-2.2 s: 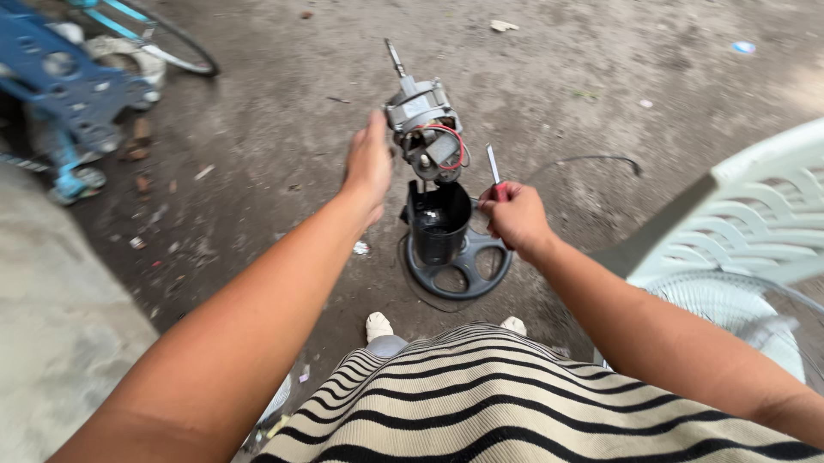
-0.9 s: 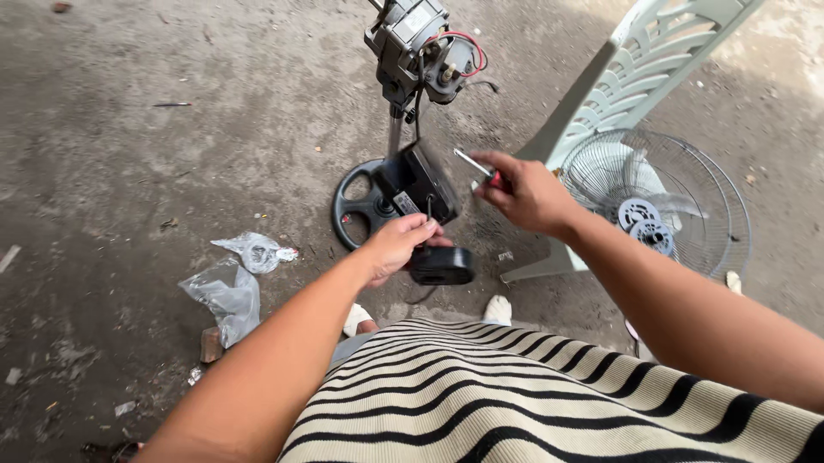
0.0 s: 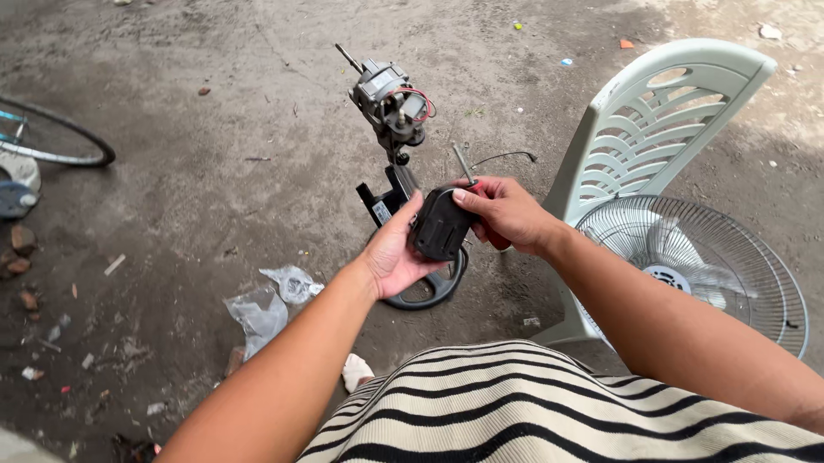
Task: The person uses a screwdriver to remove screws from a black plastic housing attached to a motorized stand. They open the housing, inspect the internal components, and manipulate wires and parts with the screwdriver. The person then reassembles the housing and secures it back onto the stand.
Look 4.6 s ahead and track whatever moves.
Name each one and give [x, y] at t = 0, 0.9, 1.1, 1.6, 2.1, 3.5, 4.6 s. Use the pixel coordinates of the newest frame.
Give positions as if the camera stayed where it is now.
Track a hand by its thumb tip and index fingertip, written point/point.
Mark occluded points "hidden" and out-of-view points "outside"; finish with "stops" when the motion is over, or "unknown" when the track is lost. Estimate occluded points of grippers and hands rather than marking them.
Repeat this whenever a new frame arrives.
red-handled screwdriver: [476, 193] [493, 248] [515, 246] [600, 197] [635, 216] [486, 226] [472, 244]
black oval switch housing: [442, 224] [424, 198] [445, 193] [483, 155] [479, 112] [442, 211] [430, 227]
black power cord: [496, 247] [471, 269] [496, 271] [557, 230] [600, 242] [468, 275] [427, 284]
left hand: [415, 193]/[444, 215] [425, 181]/[434, 192] [446, 169]/[460, 187] [475, 122]/[508, 151] [452, 66]/[507, 106] [417, 165]/[459, 193] [432, 198]/[454, 190]
right hand: [457, 193]/[445, 194] [477, 257]/[485, 270] [501, 256]/[516, 271] [602, 200]/[599, 208] [616, 214]/[604, 228] [479, 239]/[480, 230] [462, 252]/[464, 232]

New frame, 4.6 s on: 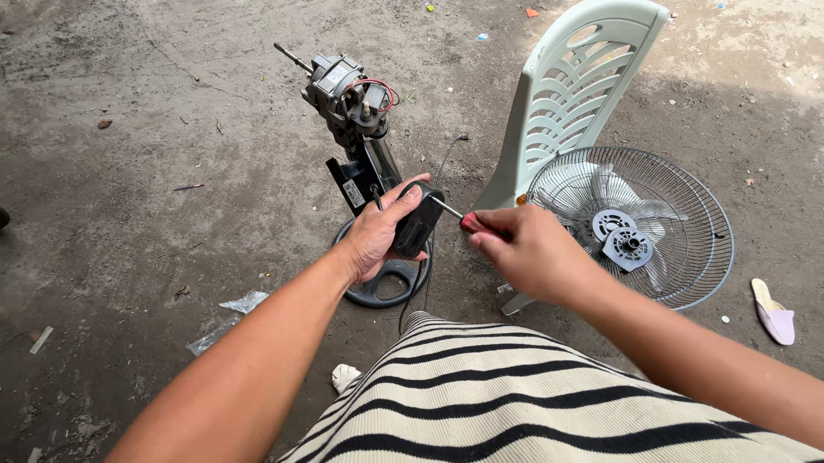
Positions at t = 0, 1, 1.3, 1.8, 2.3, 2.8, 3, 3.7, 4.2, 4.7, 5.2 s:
red-handled screwdriver: [469, 223] [466, 205] [468, 202] [462, 198] [455, 170] [430, 127] [422, 125] [415, 118] [416, 121] [428, 146] [423, 138]
black power cord: [426, 273] [421, 278] [417, 281] [428, 280] [445, 277] [471, 269] [476, 272] [475, 269] stops
left hand: [414, 189]/[430, 179] [406, 178]/[421, 173] [404, 179]/[420, 175] [400, 180]/[417, 177] [400, 178]/[431, 197] [388, 175]/[441, 196] stops
right hand: [462, 232]/[457, 214] [473, 208]/[483, 225] [472, 220]/[485, 198] [479, 210]/[503, 215] [460, 183]/[462, 147] [435, 97]/[431, 59] [425, 92]/[404, 42] [433, 75]/[409, 65] [413, 86]/[409, 69] [435, 132]/[428, 114] [412, 101]/[442, 106]

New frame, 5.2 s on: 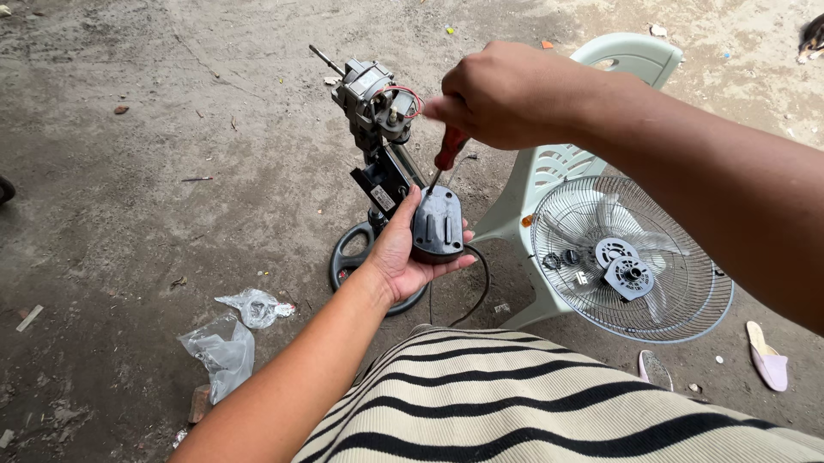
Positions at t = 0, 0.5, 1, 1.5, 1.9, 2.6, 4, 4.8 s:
red-handled screwdriver: [448, 150] [443, 151] [440, 156] [449, 157] [460, 150] [468, 158] [468, 149] [477, 157]
right hand: [442, 113]/[470, 121] [432, 113]/[456, 112] [437, 141]/[441, 106] [441, 149]/[441, 112] [467, 148]/[467, 135] [463, 134]/[484, 137] [448, 162]/[455, 141] [465, 114]/[495, 144]

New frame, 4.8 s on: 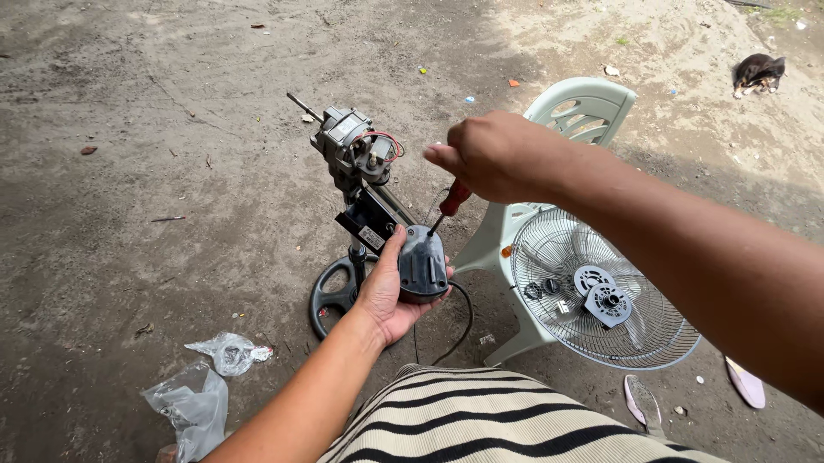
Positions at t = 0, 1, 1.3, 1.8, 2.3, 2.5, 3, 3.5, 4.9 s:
right hand: [438, 160]/[468, 187] [451, 169]/[459, 177] [452, 171]/[456, 177] [447, 166]/[477, 176] [433, 181]/[438, 171] [455, 177]/[459, 174] [445, 165]/[475, 177] [443, 170]/[468, 161] [439, 159]/[468, 159]

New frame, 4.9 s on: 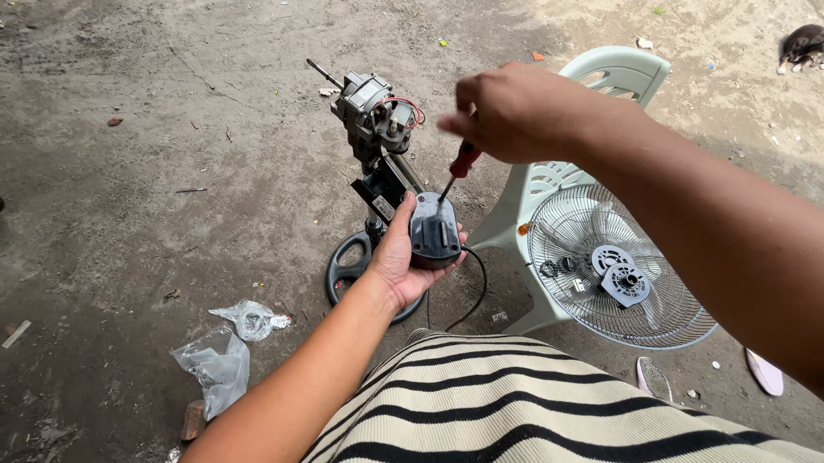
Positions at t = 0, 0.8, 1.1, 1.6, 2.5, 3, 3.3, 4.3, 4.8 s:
red-handled screwdriver: [462, 161] [457, 166] [461, 163] [465, 164] [479, 165] [475, 191] [455, 215] [445, 241] [453, 225]
right hand: [460, 127]/[490, 129] [446, 150]/[469, 123] [452, 126]/[478, 121] [482, 158]/[475, 141] [502, 158]/[492, 147] [489, 180]/[479, 166] [475, 199]/[460, 191] [438, 226]/[478, 240] [461, 208]/[497, 223]

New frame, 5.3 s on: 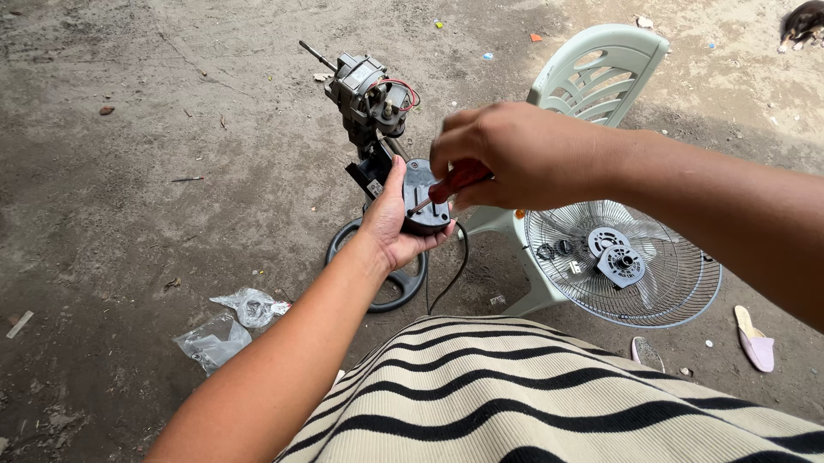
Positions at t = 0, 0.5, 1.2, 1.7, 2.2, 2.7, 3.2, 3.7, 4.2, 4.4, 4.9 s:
red-handled screwdriver: [448, 186] [447, 186] [461, 179] [462, 180] [463, 176] [464, 176] [458, 193] [448, 190] [451, 187] [454, 189] [457, 198]
black oval switch housing: [425, 198] [428, 200] [435, 211] [436, 203] [439, 209] stops
left hand: [393, 156]/[437, 180] [394, 161]/[441, 183] [403, 169]/[450, 194] [404, 164]/[450, 189] [408, 167]/[451, 190] [409, 169]/[451, 195] [407, 170]/[448, 196] [404, 172]/[447, 197] stops
right hand: [435, 215]/[433, 185] [456, 178]/[470, 165] [461, 178]/[462, 161] [486, 148]/[492, 159] [447, 187]/[450, 168] [453, 184]/[433, 151] [462, 176]/[470, 158] [451, 157]/[477, 155] [440, 197]/[434, 157] [447, 181]/[435, 167] [463, 176]/[477, 168]

